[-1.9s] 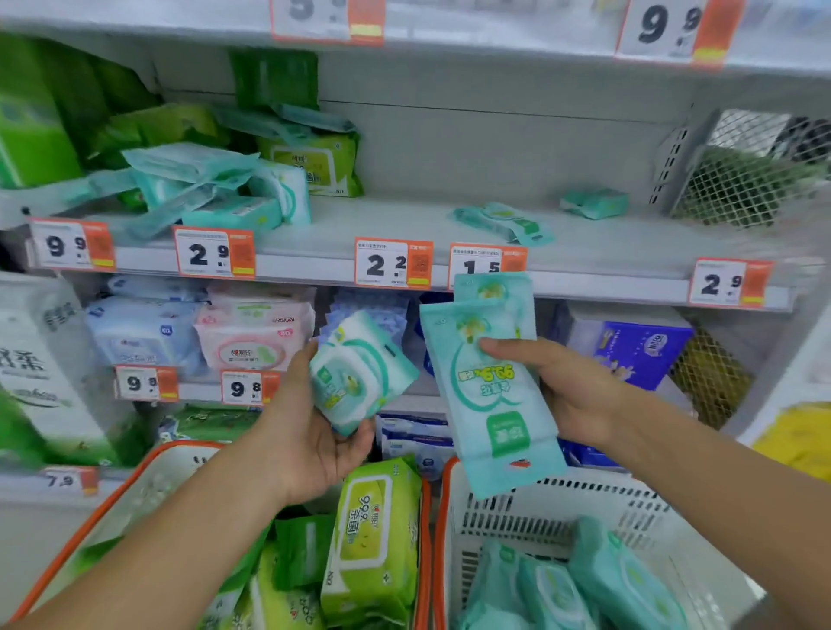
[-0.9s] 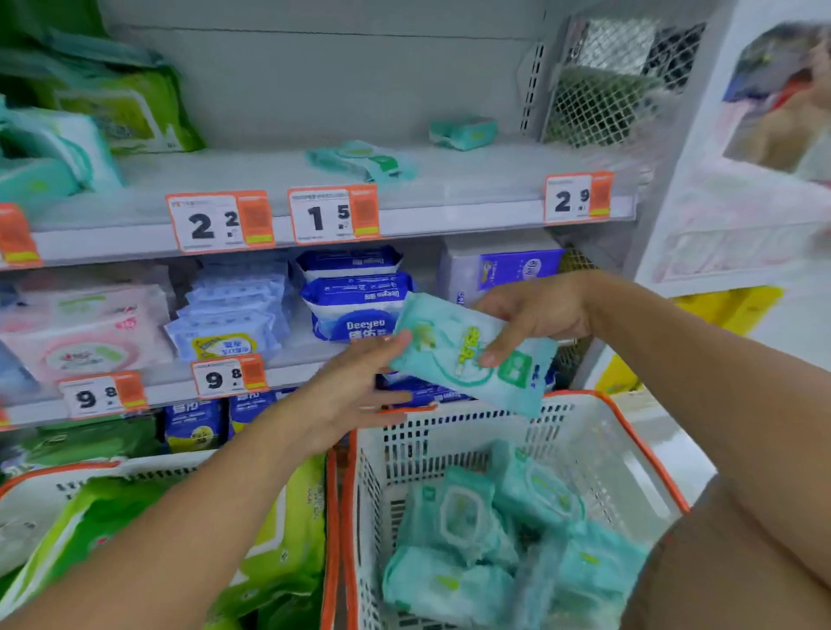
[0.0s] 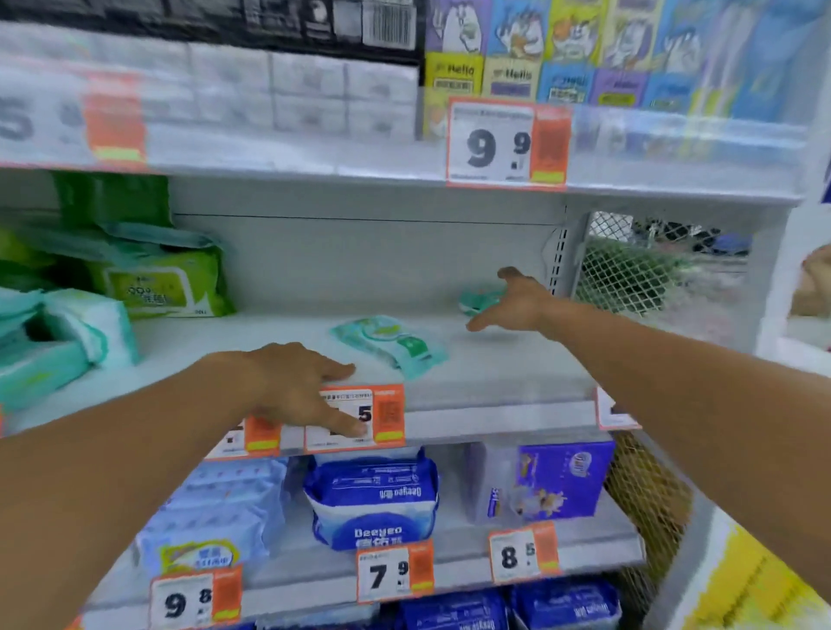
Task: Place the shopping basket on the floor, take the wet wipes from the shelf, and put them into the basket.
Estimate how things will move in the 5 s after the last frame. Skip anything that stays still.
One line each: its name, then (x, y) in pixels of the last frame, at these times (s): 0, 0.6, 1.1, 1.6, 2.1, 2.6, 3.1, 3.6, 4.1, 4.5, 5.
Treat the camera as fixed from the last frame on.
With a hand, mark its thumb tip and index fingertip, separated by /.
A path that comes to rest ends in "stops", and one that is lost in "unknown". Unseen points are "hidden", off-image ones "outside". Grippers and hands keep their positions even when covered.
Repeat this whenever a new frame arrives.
small teal lidded wipes pack: (478, 301) (417, 296) (254, 321) outside outside hidden hidden hidden hidden hidden hidden
flat teal wipes pack: (388, 343) (388, 343) (315, 341) (201, 337) outside hidden hidden hidden hidden hidden hidden
flat teal wipes pack: outside outside outside outside outside outside outside outside outside outside (3, 499)
left hand: (375, 430)/(355, 365) (369, 431)/(355, 364) (257, 362)/(248, 326) outside outside (165, 564)/(155, 473) outside outside outside outside outside
right hand: (467, 328)/(502, 277) (401, 310)/(409, 309) (269, 261)/(273, 323) (245, 386)/(241, 311) outside/(328, 605) outside/(390, 607) outside outside outside outside outside

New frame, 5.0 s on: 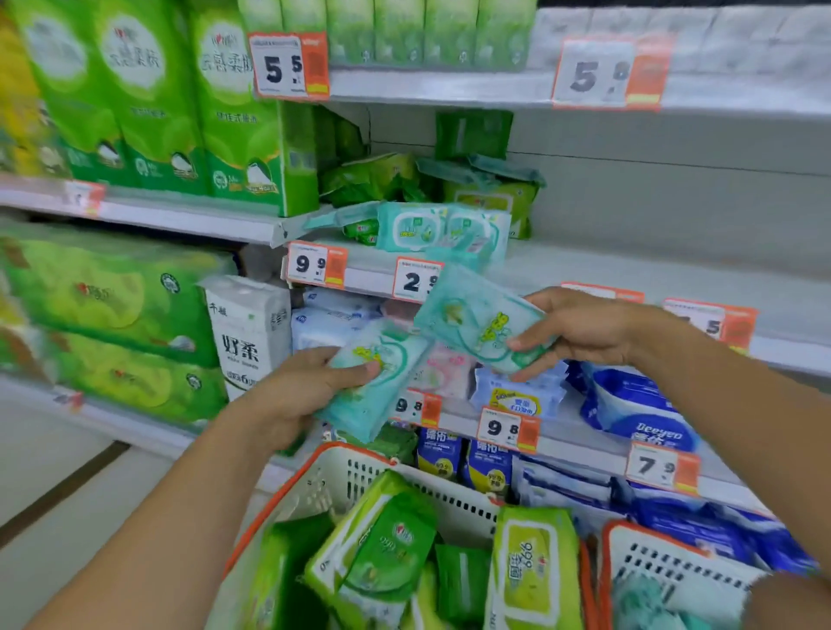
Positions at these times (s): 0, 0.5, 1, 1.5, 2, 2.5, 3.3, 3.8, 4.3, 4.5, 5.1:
flat teal wipes pack: (483, 318) (475, 409) (450, 456) (419, 459) (816, 607) hidden hidden hidden hidden hidden hidden
flat teal wipes pack: (374, 377) (382, 364) (351, 435) (355, 443) (737, 592) hidden hidden hidden hidden hidden hidden
large lime-green wipes pack: (491, 204) (491, 204) (491, 204) (491, 204) (491, 204) (491, 204) (510, 194) (652, 242) (626, 353) (597, 390) (457, 533)
small teal lidded wipes pack: (457, 255) (457, 255) (457, 255) (457, 255) hidden hidden (484, 235) (556, 202) (440, 366) (409, 376) (374, 418)
left hand: (381, 369)/(376, 367) (384, 371)/(383, 354) (360, 418)/(350, 419) (361, 424)/(367, 418) (795, 601)/(759, 564) (514, 263)/(495, 231) (507, 264)/(481, 238) (525, 189)/(530, 201) (389, 345)/(426, 352) (363, 355)/(394, 358) (328, 384)/(369, 398)
right hand: (509, 352)/(488, 339) (506, 398)/(488, 386) (435, 407)/(444, 414) (423, 405)/(415, 416) (808, 540)/(790, 528) (562, 247)/(575, 214) (496, 205)/(511, 193) (692, 222)/(675, 225) (676, 334)/(651, 327) (643, 372)/(617, 363) (465, 497)/(460, 472)

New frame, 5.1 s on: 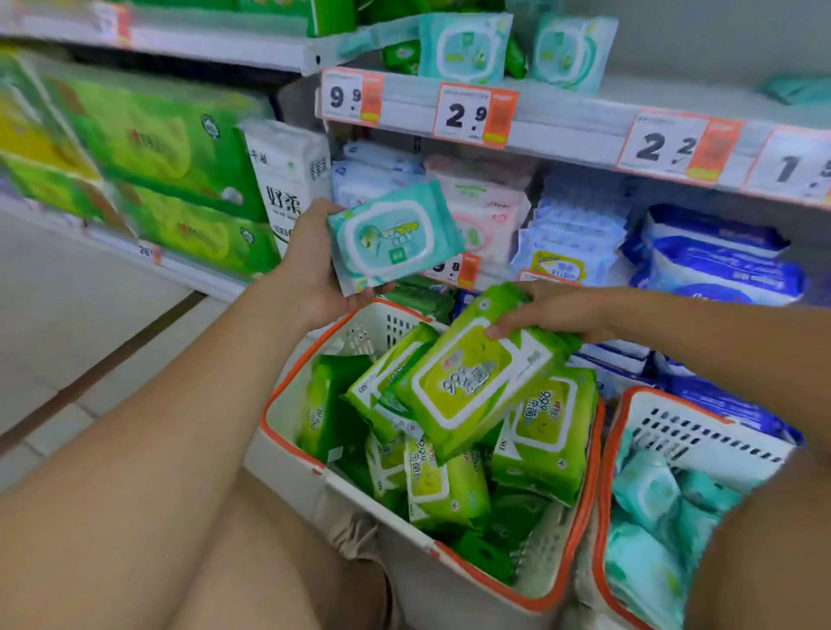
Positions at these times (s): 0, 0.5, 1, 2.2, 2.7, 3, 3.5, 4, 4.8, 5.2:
large lime-green wipes pack: (478, 370) (483, 389) stops
small teal lidded wipes pack: (396, 236) (623, 286) (789, 468) hidden hidden hidden hidden hidden hidden hidden
small teal lidded wipes pack: (571, 52) (571, 52) (571, 52) (645, 70) (567, 85) (567, 85) (564, 92) (594, 64) (791, 342) hidden
flat teal wipes pack: outside outside outside outside (520, 11) (516, 15) (628, 61) (674, 47) outside hidden
left hand: (357, 214)/(396, 228) (563, 261)/(595, 285) (691, 196)/(679, 164) (572, 115)/(522, 111) (556, 62)/(510, 84) (539, 71)/(500, 84) (579, 30)/(536, 75) (614, 61)/(591, 65) outside (782, 114)/(674, 115)
right hand: (488, 335)/(486, 317) (607, 295)/(585, 294) (761, 254)/(759, 239) (595, 62)/(598, 48) (529, 11)/(538, 17) (517, 29)/(524, 26) (680, 75)/(667, 68) (679, 58)/(673, 56) outside outside

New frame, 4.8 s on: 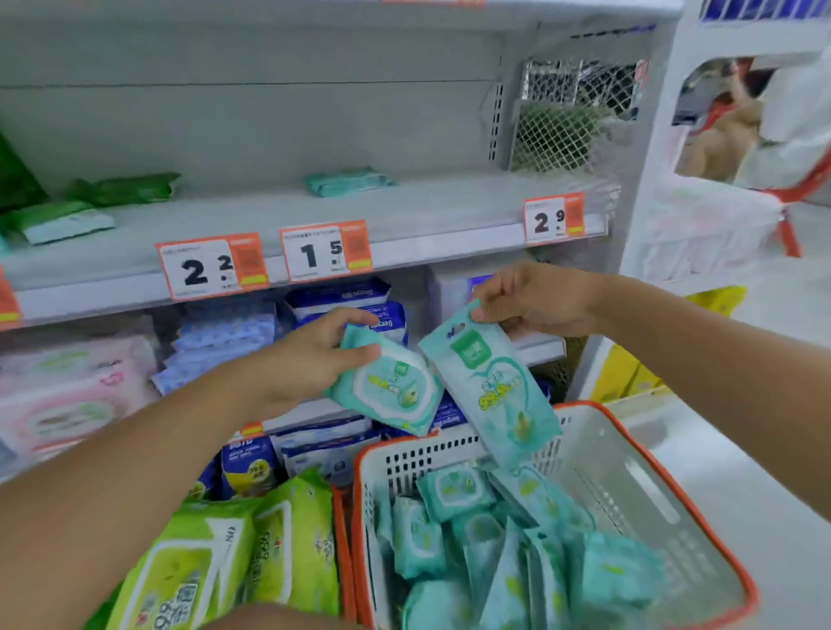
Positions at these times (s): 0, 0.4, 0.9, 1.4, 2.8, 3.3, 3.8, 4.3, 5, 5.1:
flat teal wipes pack: (348, 183) (348, 183) (303, 179) (277, 239) hidden hidden hidden hidden hidden hidden
small teal lidded wipes pack: outside outside outside outside outside outside (127, 213) (384, 296) hidden hidden
flat teal wipes pack: outside outside outside outside outside outside outside (284, 322) hidden hidden
left hand: (379, 349)/(379, 329) (254, 228)/(220, 232) (252, 239)/(217, 248) (292, 291)/(294, 255) outside outside outside (305, 361)/(309, 351) outside outside
right hand: (477, 321)/(471, 329) (316, 188)/(338, 153) (325, 199)/(315, 180) (324, 254)/(283, 134) outside outside (132, 192)/(137, 193) (381, 278)/(382, 270) (64, 233)/(130, 182) (11, 237)/(103, 184)

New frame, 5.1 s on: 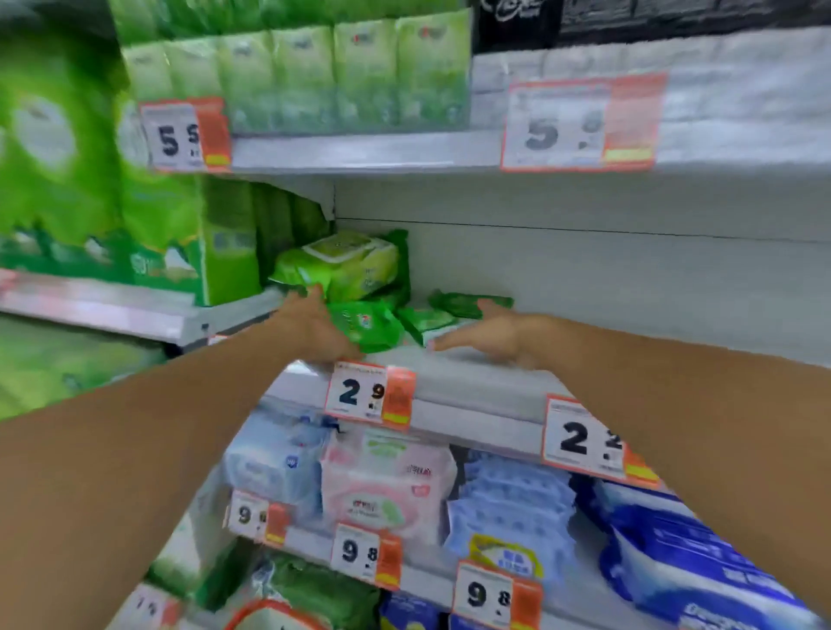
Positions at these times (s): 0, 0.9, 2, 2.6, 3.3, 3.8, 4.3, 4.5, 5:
small green wipes pack: (364, 326) (333, 360) outside stops
small green wipes pack: (428, 325) (435, 351) outside hidden hidden hidden hidden hidden hidden
small green wipes pack: hidden hidden (328, 339) (377, 312) (305, 290) (246, 309) (230, 304) (266, 331) outside
large lime-green wipes pack: (338, 266) (338, 266) (338, 266) (338, 266) (338, 266) (344, 258) (336, 239) (367, 240) (534, 497)
left hand: (365, 359)/(318, 282) (361, 411)/(292, 368) (238, 463)/(229, 480) (414, 378)/(396, 345) (310, 251)/(299, 259) (269, 290)/(229, 274) (245, 278)/(155, 228) (266, 302)/(277, 281) (478, 568)/(436, 485)
right hand: (420, 346)/(474, 305) (428, 409)/(467, 294) (325, 476)/(327, 472) (464, 329)/(501, 290) (341, 297)/(347, 314) (286, 239)/(295, 272) (339, 237)/(350, 244) (381, 253)/(385, 253) (596, 425)/(536, 430)

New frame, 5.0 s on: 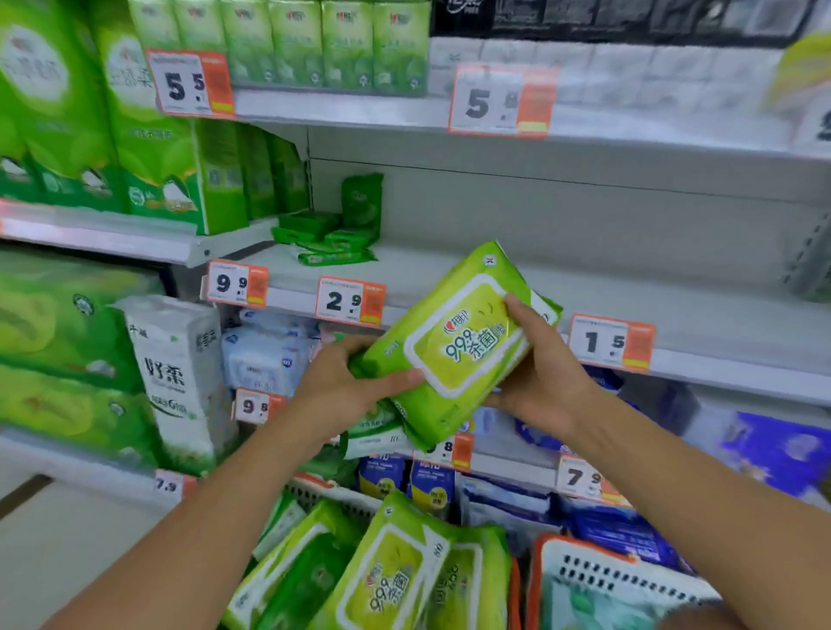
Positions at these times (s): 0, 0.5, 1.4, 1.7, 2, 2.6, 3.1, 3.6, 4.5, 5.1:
small green wipes pack: (377, 426) (238, 585) (241, 476) (320, 524) (305, 539) stops
large lime-green wipes pack: (458, 343) (365, 455) outside outside hidden hidden hidden hidden hidden hidden
small green wipes pack: (338, 252) (338, 252) (338, 252) (338, 252) (338, 252) (328, 248) (322, 238) (319, 226) (236, 211) (278, 365)
small green wipes pack: (362, 204) (362, 204) (362, 204) (362, 204) (362, 204) (362, 204) (362, 204) (363, 212) (365, 228) (391, 288)
left hand: (424, 376)/(401, 347) (319, 533)/(318, 480) (261, 477)/(269, 417) (319, 503)/(309, 486) (308, 363)/(304, 348) (332, 280)/(292, 269) (309, 254)/(281, 238) (319, 213)/(294, 212) (217, 198)/(224, 192) (227, 316)/(268, 317)
right hand: (498, 302)/(468, 317) (373, 404)/(379, 411) (300, 511)/(297, 479) (354, 502)/(352, 499) (331, 383)/(342, 387) (328, 265)/(357, 220) (333, 257)/(334, 231) (319, 227)/(325, 226) (332, 209)/(329, 215) (393, 282)/(378, 290)

